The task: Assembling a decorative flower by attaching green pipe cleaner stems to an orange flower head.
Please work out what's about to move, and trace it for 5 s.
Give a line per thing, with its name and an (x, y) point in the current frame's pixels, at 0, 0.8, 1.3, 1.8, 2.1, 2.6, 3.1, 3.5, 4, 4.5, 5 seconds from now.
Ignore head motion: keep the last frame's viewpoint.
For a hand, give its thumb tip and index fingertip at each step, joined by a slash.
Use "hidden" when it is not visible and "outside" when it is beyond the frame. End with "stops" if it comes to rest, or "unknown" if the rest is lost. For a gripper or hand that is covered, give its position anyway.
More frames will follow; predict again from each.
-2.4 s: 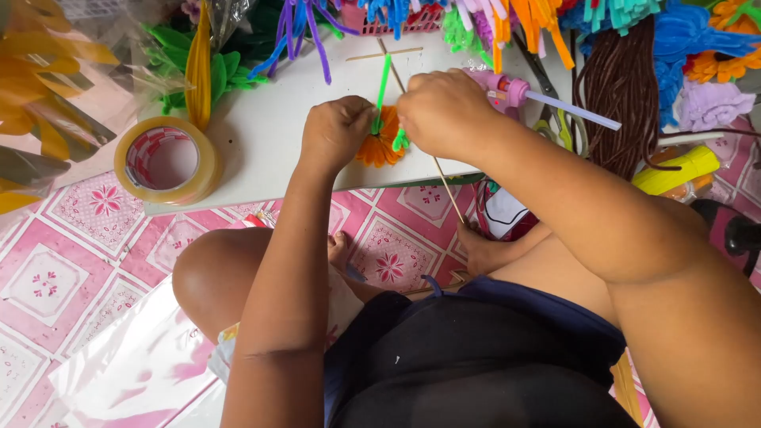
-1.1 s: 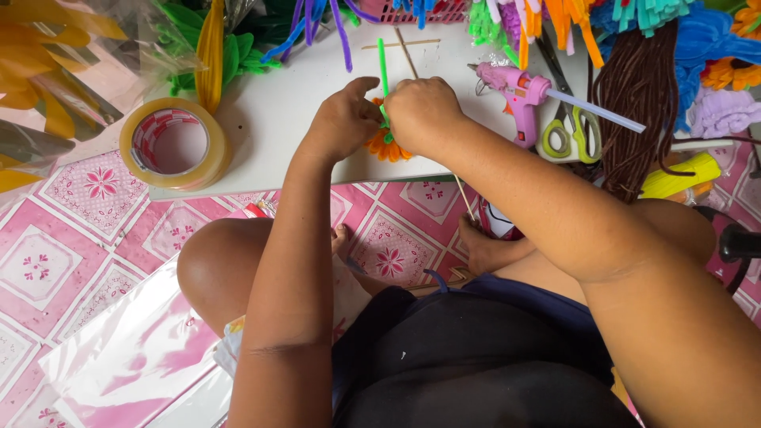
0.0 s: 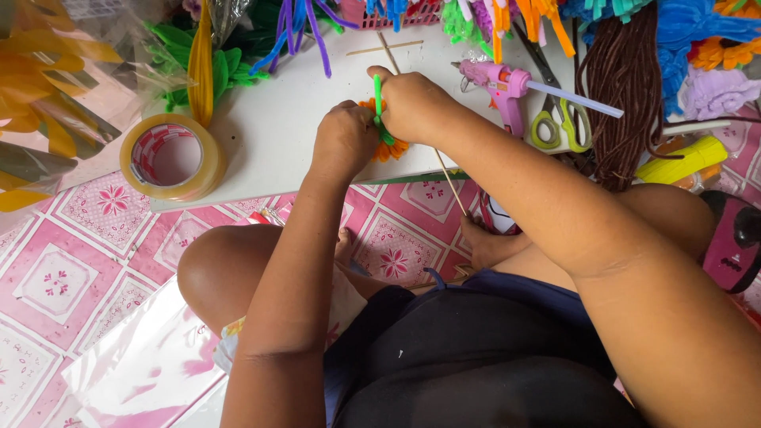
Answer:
orange pipe cleaner flower with green stems: (386, 134) (404, 106) (427, 112) (435, 121) (454, 122) (457, 127) (473, 150) (473, 146) (482, 150) (466, 153) (472, 145)
left hand: (364, 128)/(365, 136) (393, 114)/(390, 118) (415, 124)/(418, 137) (423, 135)/(427, 147) (449, 145)/(450, 141) (444, 160)/(437, 135) (452, 173)/(444, 157) (448, 169)/(449, 154) (463, 178)/(464, 152) (440, 158)/(445, 148) (448, 168)/(449, 155)
right hand: (399, 112)/(373, 67) (417, 114)/(414, 99) (421, 113)/(436, 123) (462, 121)/(452, 82) (449, 128)/(454, 107) (477, 134)/(468, 90) (480, 170)/(486, 101) (480, 167)/(487, 104) (483, 171)/(488, 130) (470, 178)/(469, 135) (485, 159)/(495, 78)

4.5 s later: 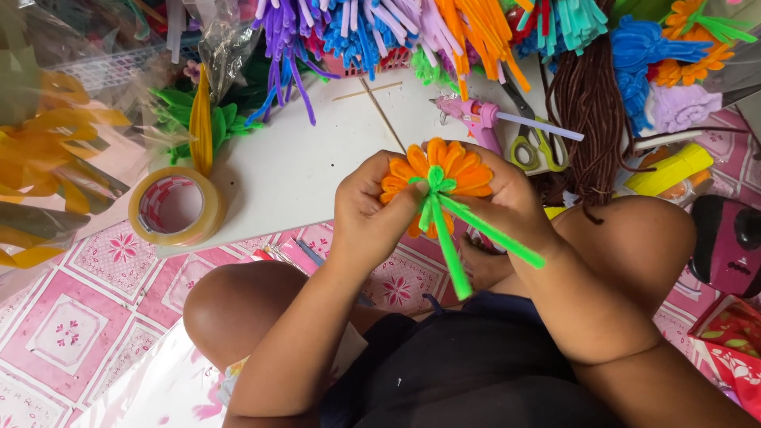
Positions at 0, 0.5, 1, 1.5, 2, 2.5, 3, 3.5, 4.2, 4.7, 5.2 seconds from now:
orange pipe cleaner flower with green stems: (436, 180) (441, 171) (426, 161) (434, 163) (457, 188) (449, 205) (450, 204) (473, 244) (438, 224) (443, 210) (443, 236)
left hand: (413, 185)/(417, 176) (423, 193)/(423, 182) (408, 176)/(401, 178) (431, 190)/(416, 184) (370, 163)/(382, 176) (422, 191)/(426, 190) (254, 164)/(249, 175) (421, 238)/(431, 206) (418, 205)/(408, 199) (434, 198)/(424, 193) (438, 222)/(434, 212)
right hand: (442, 202)/(437, 163) (451, 183)/(454, 111) (499, 156)/(489, 149) (448, 179)/(445, 183) (452, 193)/(461, 194) (453, 210)/(444, 194) (494, 169)/(438, 155) (471, 214)/(422, 197) (496, 158)/(466, 140) (445, 190)/(436, 159) (471, 197)/(454, 194)

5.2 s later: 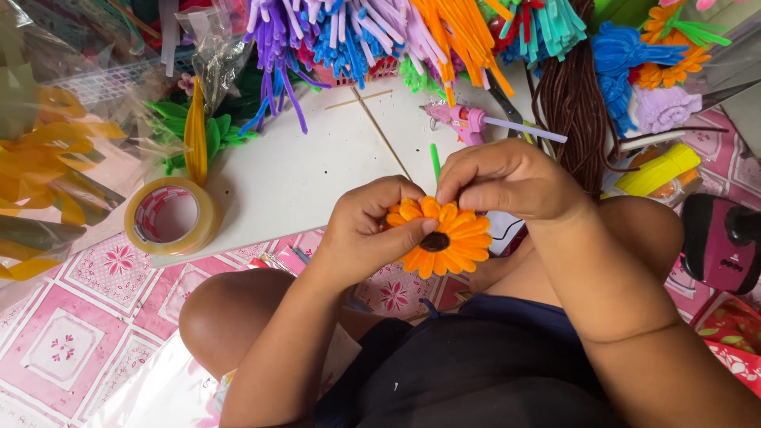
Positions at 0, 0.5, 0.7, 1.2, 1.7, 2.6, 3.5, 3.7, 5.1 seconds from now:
orange pipe cleaner flower with green stems: (436, 239) (430, 250) (428, 247) (421, 245) (428, 212) (434, 203) (441, 239) (443, 242) (436, 223)
left hand: (431, 225)/(427, 216) (426, 228)/(424, 221) (425, 223)/(426, 217) (419, 217)/(419, 210) (416, 221)/(410, 183) (424, 216)/(420, 194) (431, 237)/(432, 231) (437, 240)/(438, 230) (423, 220)/(424, 198)
right hand: (462, 201)/(446, 198) (452, 226)/(448, 215) (455, 212)/(446, 202) (462, 227)/(455, 220) (474, 197)/(473, 187) (485, 180)/(482, 169) (473, 202)/(454, 190) (465, 210)/(451, 204) (478, 191)/(456, 173)

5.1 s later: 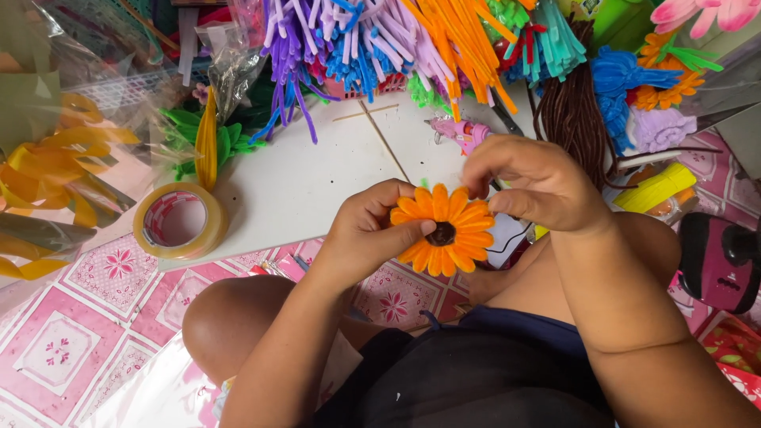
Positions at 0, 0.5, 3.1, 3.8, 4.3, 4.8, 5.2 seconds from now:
orange pipe cleaner flower with green stems: (442, 232) (447, 221) (439, 169) (434, 152) (430, 157) (455, 161) (468, 164)
right hand: (484, 202)/(464, 184) (454, 197)/(445, 186) (455, 155)/(446, 146) (452, 158)/(442, 140) (447, 166)/(446, 131) (481, 155)/(476, 123) (491, 154)/(491, 126)

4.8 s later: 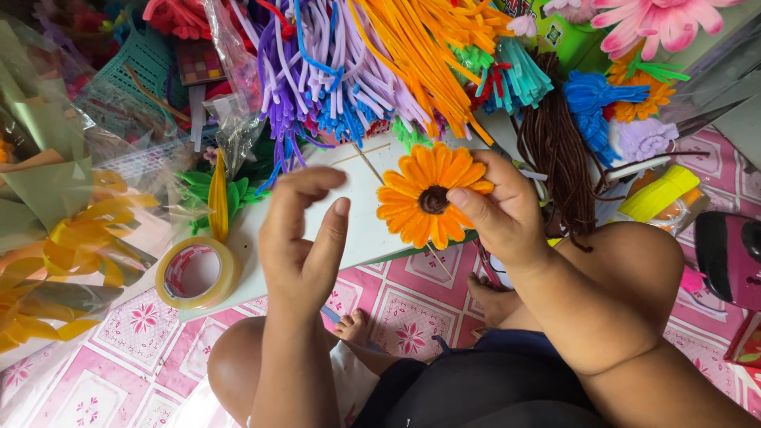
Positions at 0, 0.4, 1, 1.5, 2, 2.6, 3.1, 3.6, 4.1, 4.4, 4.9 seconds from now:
orange pipe cleaner flower with green stems: (434, 197) (445, 200) (451, 196) (455, 196) (438, 208) (432, 216) (436, 223) (436, 240) (441, 234) stops
left hand: (345, 202)/(340, 184) (384, 203)/(393, 229) (408, 217)/(410, 218) (330, 199)/(346, 218) (404, 221)/(401, 225) (380, 211)/(376, 214) (297, 188)/(302, 204) (290, 197)/(311, 222) (302, 194)/(311, 203) (262, 198)/(228, 176) (255, 193)/(273, 213)
right hand: (456, 190)/(449, 161) (466, 188)/(463, 162) (472, 183)/(469, 158) (475, 183)/(471, 158) (459, 196)/(454, 174) (455, 203)/(451, 185) (456, 212)/(452, 193) (452, 226)/(448, 209) (452, 221)/(448, 203) (457, 223)/(449, 198) (459, 226)/(455, 200)

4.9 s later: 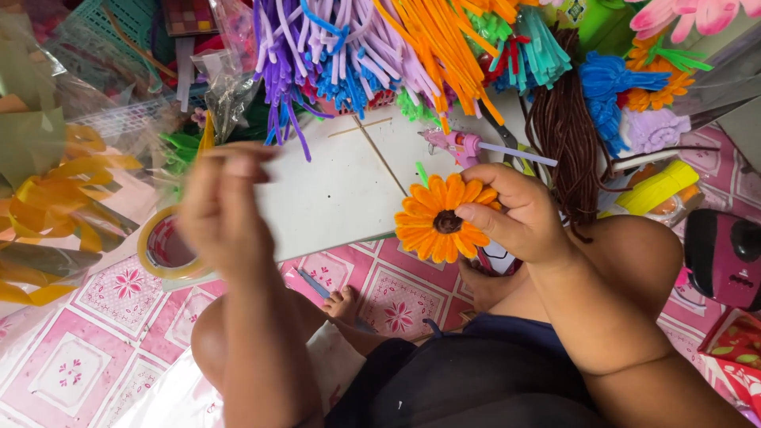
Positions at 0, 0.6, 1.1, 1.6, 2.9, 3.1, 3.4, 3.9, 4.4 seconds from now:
orange pipe cleaner flower with green stems: (446, 220) (435, 218) (426, 244) (417, 216) (397, 173) (400, 173) (396, 173) (408, 174) (412, 178)
left hand: (247, 160)/(266, 183) (433, 222)/(422, 197) (426, 237)/(427, 222) (401, 200)/(407, 199) (390, 181)/(384, 167) (398, 178)/(389, 165) (406, 169)/(396, 160) (416, 172)/(409, 163) (419, 178)/(415, 167)
right hand: (463, 208)/(460, 181) (465, 179)/(438, 181) (448, 209)/(433, 206) (448, 181)/(422, 157) (416, 157)/(428, 124) (422, 147)/(428, 128) (419, 146)/(420, 133) (424, 145)/(427, 140) (418, 162)/(422, 140)

